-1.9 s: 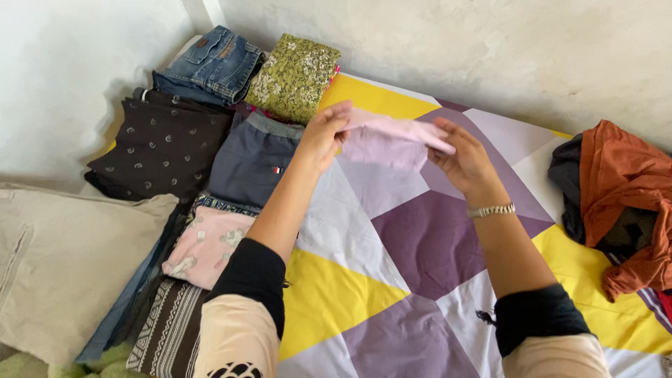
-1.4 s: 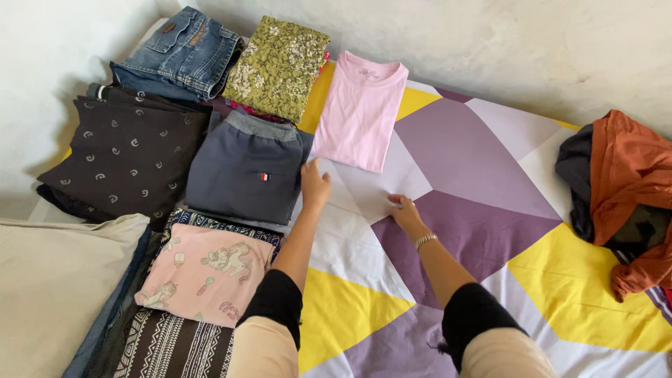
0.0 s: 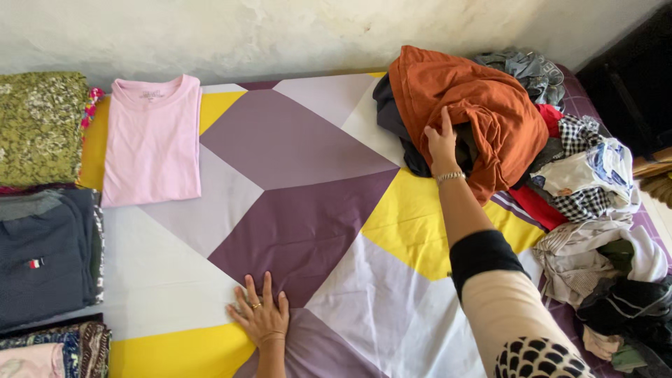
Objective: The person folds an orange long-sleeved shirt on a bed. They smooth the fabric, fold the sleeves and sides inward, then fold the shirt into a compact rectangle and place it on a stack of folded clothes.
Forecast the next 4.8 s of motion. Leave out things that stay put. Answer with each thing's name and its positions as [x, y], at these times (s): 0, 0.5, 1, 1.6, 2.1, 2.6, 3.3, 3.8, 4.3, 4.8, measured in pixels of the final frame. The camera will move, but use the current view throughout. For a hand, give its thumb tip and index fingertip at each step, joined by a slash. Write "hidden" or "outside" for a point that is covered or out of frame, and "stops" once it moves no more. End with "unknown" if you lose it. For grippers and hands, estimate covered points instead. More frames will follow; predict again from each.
orange shirt: [472, 110] [435, 183] [472, 315] [381, 340] [388, 343] [388, 338] [380, 318] [374, 300] [387, 318] [385, 308]
olive green garment: [455, 152] [475, 217] [522, 367] [430, 285] [405, 259] [639, 172] [625, 235] stops
left hand: [281, 291]/[267, 273] [287, 279]/[274, 262] outside/[421, 346] [322, 375]/[297, 375] [350, 363]/[330, 358] [348, 355]/[328, 352] outside outside outside outside
right hand: [427, 127]/[443, 108] [434, 275]/[431, 268] outside [488, 302]/[502, 273] [415, 266]/[421, 245] [545, 209]/[564, 183] [535, 350]/[536, 323] [414, 377]/[429, 360] outside outside

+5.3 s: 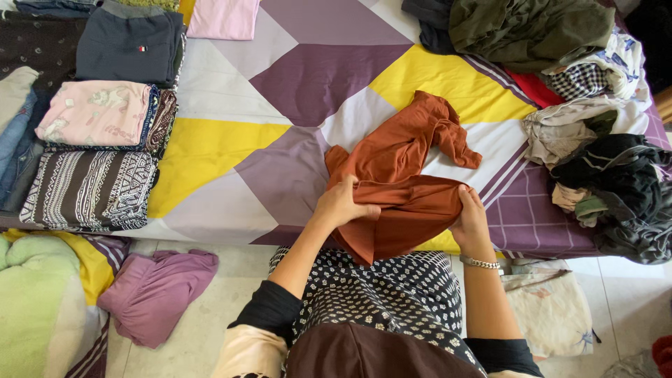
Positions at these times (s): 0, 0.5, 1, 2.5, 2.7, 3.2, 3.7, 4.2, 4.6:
orange shirt: [397, 184] [416, 186] [427, 182] [419, 201] [419, 207] [414, 209] [412, 197] [408, 222] [392, 197]
left hand: [369, 200]/[354, 183] [341, 159]/[353, 143] [378, 195]/[382, 174] [398, 220]/[386, 193] [413, 202]/[417, 192] [412, 179]/[416, 177] [439, 241]/[452, 210] [419, 184]/[424, 166] [386, 162]/[367, 139]
right hand: [462, 187]/[456, 187] [489, 211]/[486, 207] [516, 183]/[503, 179] [456, 197]/[452, 176] [458, 182]/[455, 167] [468, 182]/[478, 168] [434, 175]/[438, 159] [401, 173]/[406, 157] [421, 146]/[417, 133]

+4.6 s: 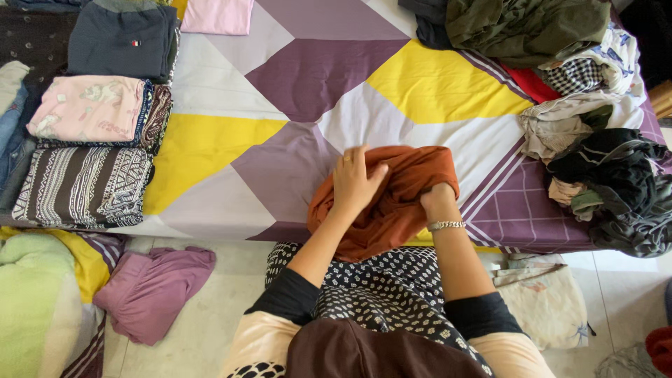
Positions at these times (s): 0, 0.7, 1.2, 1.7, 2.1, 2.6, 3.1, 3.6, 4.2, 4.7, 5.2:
orange shirt: [391, 202] [365, 199] [373, 197] [370, 195] [368, 203] [375, 202] [377, 206] [370, 195] [363, 203] [368, 200] [337, 197]
left hand: [385, 167]/[366, 144] [284, 147]/[289, 152] [344, 162]/[348, 165] [342, 184]/[332, 184] [343, 200]/[342, 185] [362, 206]/[353, 198] [343, 227]/[335, 226] [395, 208]/[397, 205] [375, 179]/[375, 164] [335, 189]/[342, 173] [194, 157]/[179, 145]
right hand: [420, 151]/[416, 138] [524, 180]/[523, 177] [354, 199]/[348, 199] [380, 181]/[361, 179] [378, 207]/[384, 208] [392, 186]/[379, 185] [445, 165]/[420, 163] [400, 180]/[373, 178] [381, 195]/[356, 198] [397, 166]/[396, 153] [391, 196]/[394, 179]

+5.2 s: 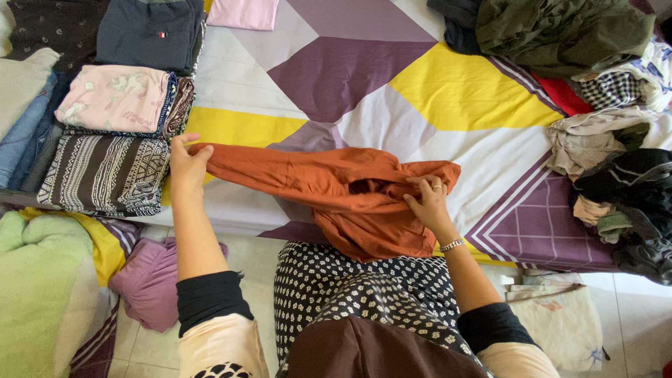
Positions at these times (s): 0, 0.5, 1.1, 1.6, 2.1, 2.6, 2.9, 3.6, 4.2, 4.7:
orange shirt: [352, 196] [361, 200] [361, 200] [356, 202] [353, 204] [358, 210] [365, 211] [413, 193] [412, 201] [409, 106]
left hand: [211, 148]/[196, 135] [377, 191]/[377, 181] [355, 203]/[352, 197] [347, 217]/[349, 211] [317, 203]/[312, 188] [324, 207]/[318, 191] [320, 204]/[318, 194] [304, 131]/[304, 114] [304, 152]/[308, 139] outside
right hand: [409, 198]/[413, 181] [428, 204]/[434, 198] [460, 196]/[457, 187] [403, 220]/[412, 205] [425, 208]/[427, 207] [460, 205]/[466, 201] [483, 207]/[490, 205] [598, 151]/[608, 153] [615, 125]/[633, 130] outside

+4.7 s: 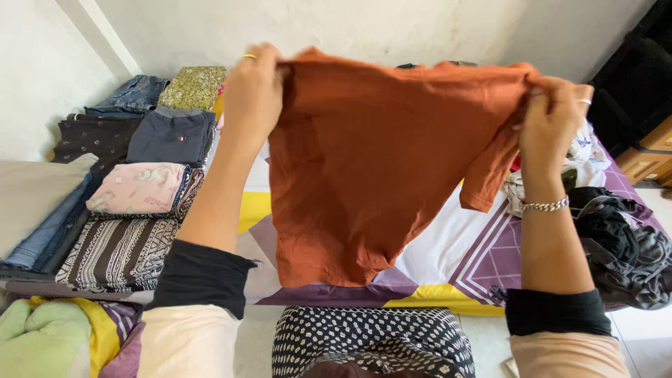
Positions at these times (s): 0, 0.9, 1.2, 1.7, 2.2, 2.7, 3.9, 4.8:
orange shirt: [373, 158] [369, 152] [332, 190] [328, 194] [332, 188] [341, 201] [334, 211] [363, 109]
left hand: [277, 63]/[271, 57] [307, 199]/[306, 202] [276, 250]/[277, 255] [240, 256]/[242, 264] [246, 254]/[248, 265] [244, 258]/[245, 265] [178, 221]/[176, 213] [251, 98]/[229, 75]
right hand: [533, 96]/[528, 92] [342, 77]/[345, 39] [385, 166]/[381, 160] [431, 189]/[434, 192] [459, 192]/[454, 191] [454, 237]/[456, 242] [563, 181]/[557, 178] [530, 114]/[529, 107]

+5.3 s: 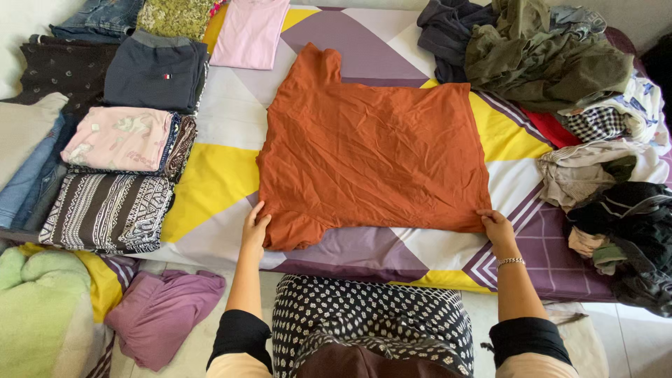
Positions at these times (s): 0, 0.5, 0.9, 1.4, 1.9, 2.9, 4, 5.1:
orange shirt: [370, 155] [370, 169] [367, 176] [371, 171] [375, 184] [371, 185] [365, 170] [366, 170]
left hand: [271, 216]/[265, 202] [265, 234]/[257, 219] [258, 193]/[255, 206] [259, 173]/[242, 171] [274, 149]/[276, 151] [281, 110]/[280, 114] [361, 135]/[355, 119] [313, 178]/[295, 165]
right hand: [481, 213]/[476, 208] [492, 234]/[487, 223] [480, 216]/[499, 216] [477, 207]/[496, 195] [460, 198]/[474, 192] [456, 109]/[454, 113] [363, 142]/[365, 124] [422, 180]/[437, 166]

